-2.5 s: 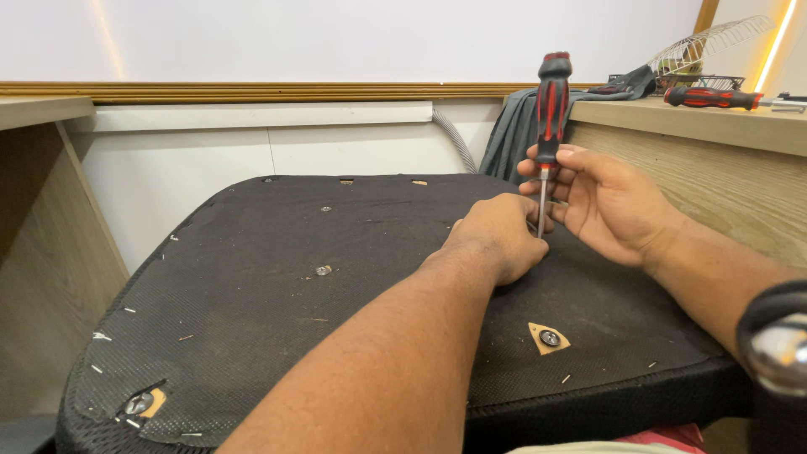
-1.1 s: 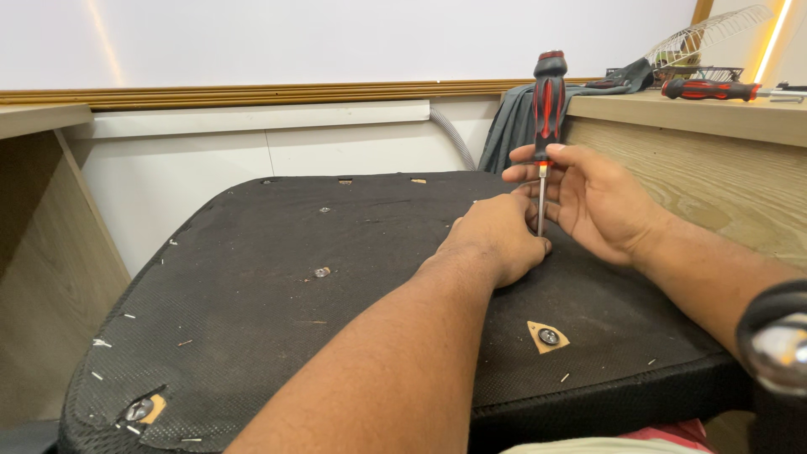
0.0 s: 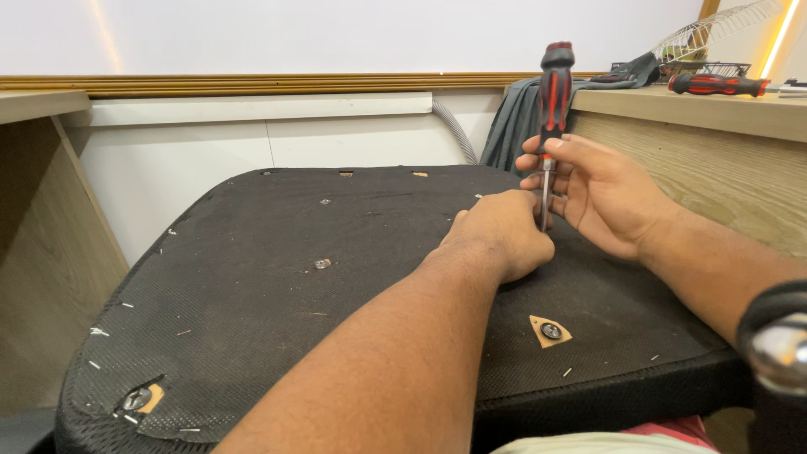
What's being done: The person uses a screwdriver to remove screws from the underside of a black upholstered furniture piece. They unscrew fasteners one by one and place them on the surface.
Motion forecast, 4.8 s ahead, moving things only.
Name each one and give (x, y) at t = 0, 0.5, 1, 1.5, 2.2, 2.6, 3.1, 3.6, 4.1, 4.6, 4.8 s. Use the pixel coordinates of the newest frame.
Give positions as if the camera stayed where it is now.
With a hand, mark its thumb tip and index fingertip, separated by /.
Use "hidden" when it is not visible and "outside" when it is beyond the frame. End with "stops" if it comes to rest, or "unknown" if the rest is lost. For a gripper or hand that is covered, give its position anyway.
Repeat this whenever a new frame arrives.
left hand: (532, 250)/(544, 229) (532, 251)/(543, 227) (532, 251)/(543, 227) (530, 252)/(543, 228) (530, 249)/(541, 231) (528, 252)/(541, 234) (550, 244)/(537, 231) (531, 252)/(531, 251) (533, 254)/(531, 245) (540, 246)/(526, 237) (525, 248)/(506, 239)
right hand: (553, 142)/(530, 147) (545, 147)/(537, 151) (554, 143)/(535, 148) (551, 145)/(540, 147) (561, 141)/(534, 149) (560, 140)/(533, 149) (563, 137)/(535, 150) (547, 147)/(529, 153) (549, 151)/(532, 154) (551, 175)/(524, 182) (545, 185)/(533, 189)

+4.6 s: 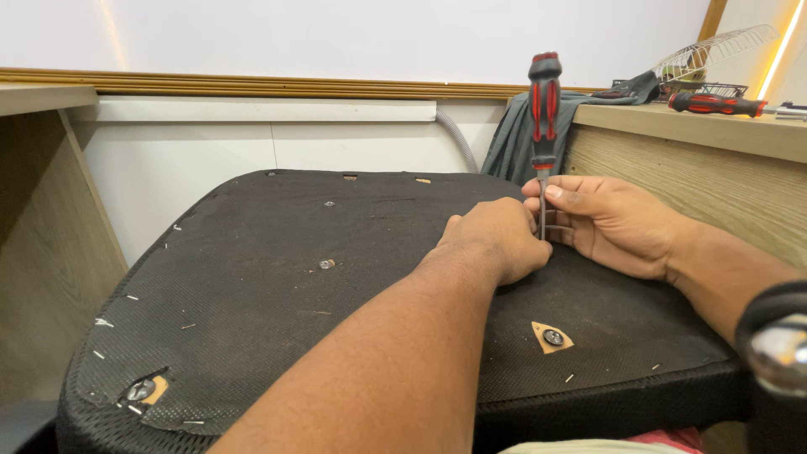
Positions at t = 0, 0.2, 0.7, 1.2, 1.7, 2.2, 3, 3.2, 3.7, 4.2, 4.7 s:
red and black screwdriver: (543, 130) (548, 131) (552, 133) (514, 97) (353, 121) (341, 120) (318, 117) (338, 115) (363, 126) (373, 129) (381, 130)
left hand: (542, 253)/(528, 243) (527, 254)/(509, 245) (443, 266)/(433, 249) (335, 258)/(322, 259) (335, 258)/(317, 254) (323, 257)/(308, 251) (336, 250)/(317, 245) (340, 226)/(335, 225) (355, 237)/(334, 236) (359, 237)/(331, 235) (360, 236)/(346, 237)
right hand: (554, 184)/(528, 190) (548, 194)/(536, 197) (539, 208)/(529, 203) (479, 181)/(478, 176) (326, 203)/(327, 199) (324, 185)/(304, 198) (314, 186)/(300, 198) (319, 186)/(308, 198) (335, 190)/(311, 189) (334, 195)/(308, 207) (335, 193)/(309, 206)

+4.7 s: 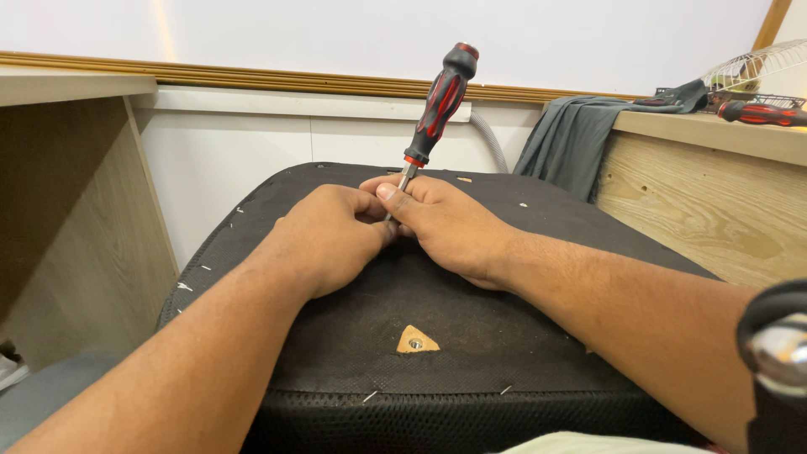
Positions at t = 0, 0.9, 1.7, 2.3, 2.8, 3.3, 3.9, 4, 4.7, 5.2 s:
red and black screwdriver: (430, 129) (456, 138) (455, 140) (436, 129) (416, 120) (431, 127) (405, 109) (409, 110) (329, 120) (358, 104)
left hand: (404, 231)/(391, 231) (390, 252)/(371, 243) (376, 254)/(360, 254) (377, 244)/(365, 249) (392, 234)/(378, 234) (383, 231)/(376, 226) (379, 237)/(373, 222) (382, 241)/(367, 223) (400, 241)/(379, 214) (405, 238)/(385, 218)
right hand: (383, 188)/(357, 200) (396, 183)/(378, 197) (394, 194)/(387, 227) (382, 196)/(387, 229) (374, 194)/(377, 211) (374, 194)/(369, 210) (372, 190)/(368, 200) (374, 182)/(367, 199) (314, 156)/(327, 234) (311, 144)/(335, 229)

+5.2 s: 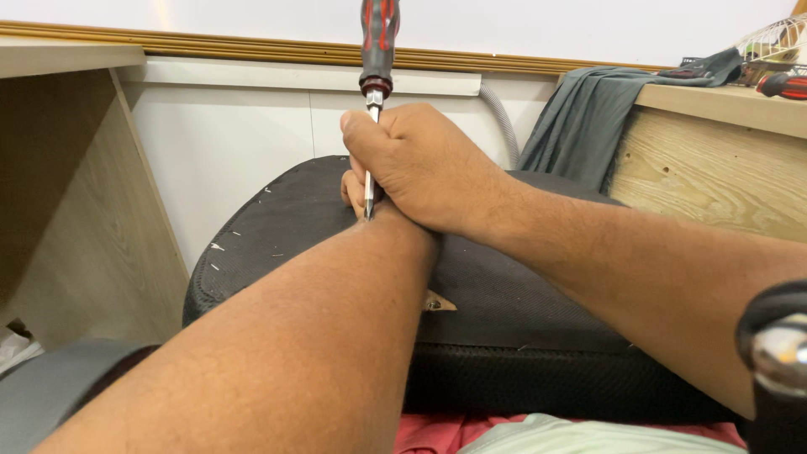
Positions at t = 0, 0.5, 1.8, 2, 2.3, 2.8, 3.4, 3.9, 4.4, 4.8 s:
red and black screwdriver: (377, 69) (386, 74) (444, 111) (449, 105) (443, 105) (442, 109) (445, 112) (449, 117) stops
left hand: (414, 215)/(392, 195) (417, 208)/(395, 195) (394, 227)/(375, 225) (399, 227)/(375, 226) (402, 230)/(377, 225) (404, 225)/(390, 223) (409, 218)/(383, 223) (399, 226)/(387, 218) (407, 231)/(378, 221) (402, 231)/(383, 228)
right hand: (329, 112)/(353, 201) (362, 123)/(385, 188) (392, 170)/(387, 182) (394, 166)/(387, 177) (390, 160)/(396, 195) (390, 167)/(400, 201) (395, 171)/(398, 207) (397, 171)/(398, 202) (395, 170)/(401, 208) (391, 179)/(406, 214)

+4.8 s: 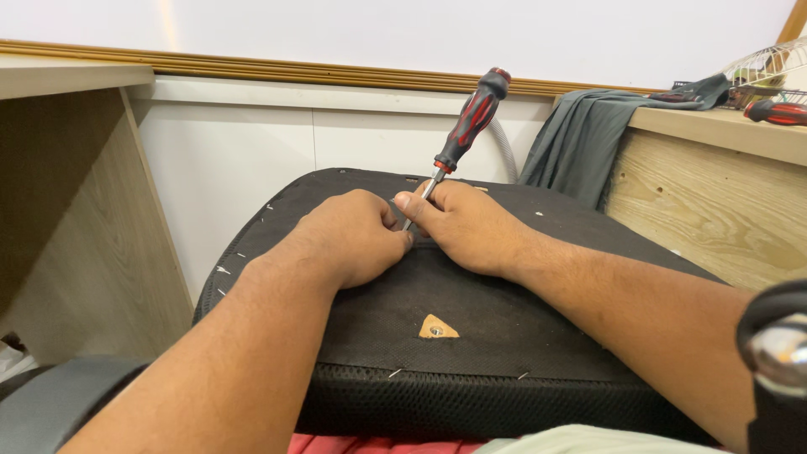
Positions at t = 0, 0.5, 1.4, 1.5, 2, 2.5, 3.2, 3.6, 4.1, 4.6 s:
red and black screwdriver: (460, 139) (455, 138) (482, 138) (484, 138) (485, 141) (490, 136) (509, 140) (514, 141) (530, 137) (523, 107)
black upholstered chair seat: (443, 280) (443, 280) (443, 280) (443, 280) (443, 280) (443, 280) (443, 280) (443, 280) (448, 272) (455, 253)
left hand: (409, 247)/(391, 243) (407, 249)/(382, 246) (399, 247)/(384, 248) (400, 243)/(383, 246) (406, 244)/(384, 241) (396, 203)/(374, 217) (402, 239)/(387, 227) (405, 236)/(383, 225) (429, 211)/(408, 203) (433, 188)/(413, 170)
right hand: (401, 196)/(414, 230) (395, 201)/(404, 227) (411, 188)/(426, 222) (413, 189)/(428, 221) (413, 193)/(426, 223) (418, 184)/(436, 215) (444, 175)/(443, 199) (448, 176)/(452, 202) (469, 163)/(474, 196) (466, 151)/(477, 186)

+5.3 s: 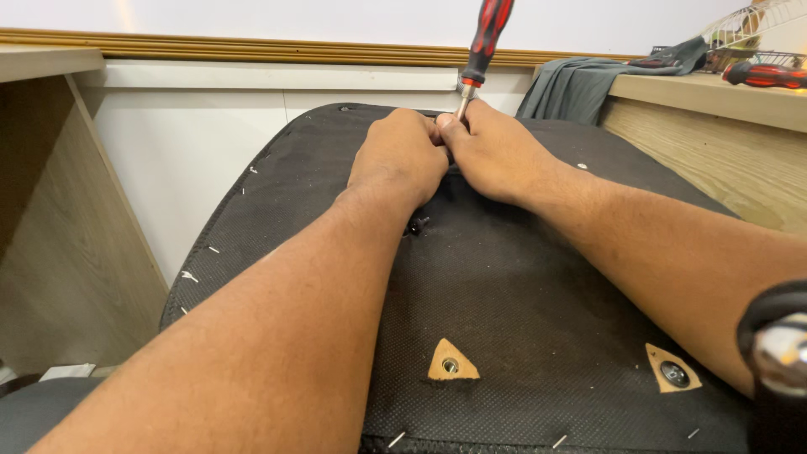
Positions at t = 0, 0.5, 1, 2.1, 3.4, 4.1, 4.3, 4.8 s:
red and black screwdriver: (480, 53) (389, 43) (388, 60) (434, 76) (444, 46) (421, 49) (419, 52) (433, 60)
black upholstered chair seat: (454, 252) (447, 267) stops
left hand: (443, 147)/(441, 148) (415, 137)/(407, 124) (398, 152)/(389, 133) (407, 169)/(396, 168) (403, 143)/(396, 143) (405, 135)/(403, 136) (405, 135)/(409, 140) (410, 145)/(406, 153)
right hand: (442, 118)/(455, 131) (464, 140)/(454, 134) (450, 153)/(442, 148) (414, 133)/(411, 137) (419, 101)/(410, 110) (424, 129)/(407, 107) (417, 132)/(406, 113) (417, 116)/(411, 126)

